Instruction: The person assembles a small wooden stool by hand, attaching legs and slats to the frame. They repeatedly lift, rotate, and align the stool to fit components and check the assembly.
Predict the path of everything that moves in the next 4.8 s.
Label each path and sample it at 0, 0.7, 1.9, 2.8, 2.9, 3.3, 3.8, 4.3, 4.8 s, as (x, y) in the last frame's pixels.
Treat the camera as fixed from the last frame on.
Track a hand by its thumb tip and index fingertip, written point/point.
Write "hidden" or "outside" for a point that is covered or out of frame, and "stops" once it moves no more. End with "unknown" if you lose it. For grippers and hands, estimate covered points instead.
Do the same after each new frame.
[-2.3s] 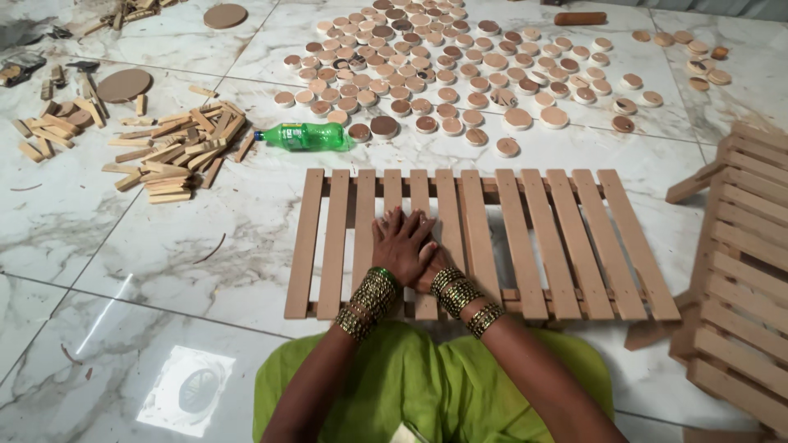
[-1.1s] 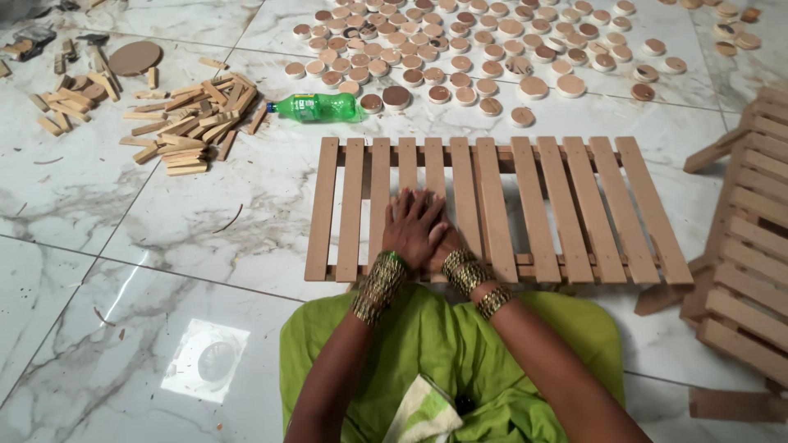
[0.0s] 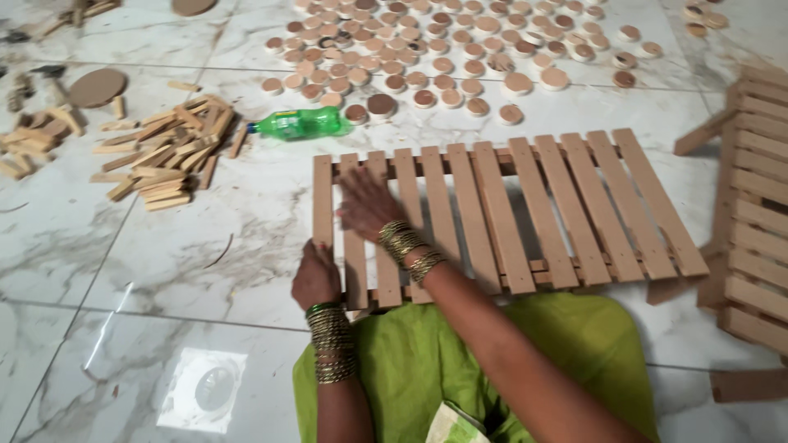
left hand: (322, 246)/(314, 243) (311, 236)/(298, 233) (473, 254)/(456, 215) (479, 245)/(466, 205) (478, 243)/(465, 203) (480, 254)/(464, 216) (477, 267)/(466, 225) (475, 258)/(465, 217) (466, 271)/(461, 239)
right hand: (331, 212)/(337, 172) (338, 299)/(330, 259) (513, 261)/(520, 218) (532, 185)/(531, 150) (540, 204)/(537, 169) (565, 269)/(562, 229) (569, 164)/(582, 130) (574, 166)/(591, 130) (568, 232)/(592, 197)

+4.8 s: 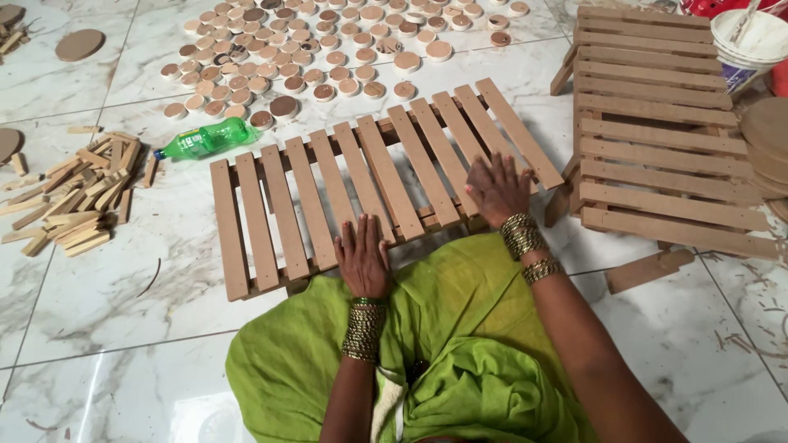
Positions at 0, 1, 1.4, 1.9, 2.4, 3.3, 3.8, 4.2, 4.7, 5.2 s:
small brown sandpaper piece: hidden hidden hidden hidden hidden hidden (265, 260) (268, 257) (260, 289) (337, 250)
left hand: (382, 240)/(369, 212) (225, 272)/(214, 261) (219, 284)/(222, 262) (215, 315)/(226, 288) (243, 292)/(239, 279) (216, 277)/(214, 257) (211, 270)/(211, 252) (208, 264)/(210, 246) (171, 292)/(184, 248) (185, 283)/(206, 261)
right hand: (463, 184)/(476, 148) (355, 276)/(333, 233) (366, 256)/(316, 246) (243, 287)/(218, 262) (219, 191)/(211, 166) (249, 289)/(226, 253) (264, 299)/(227, 270) (275, 292)/(245, 268) (273, 280)/(240, 272) (341, 255)/(333, 248)

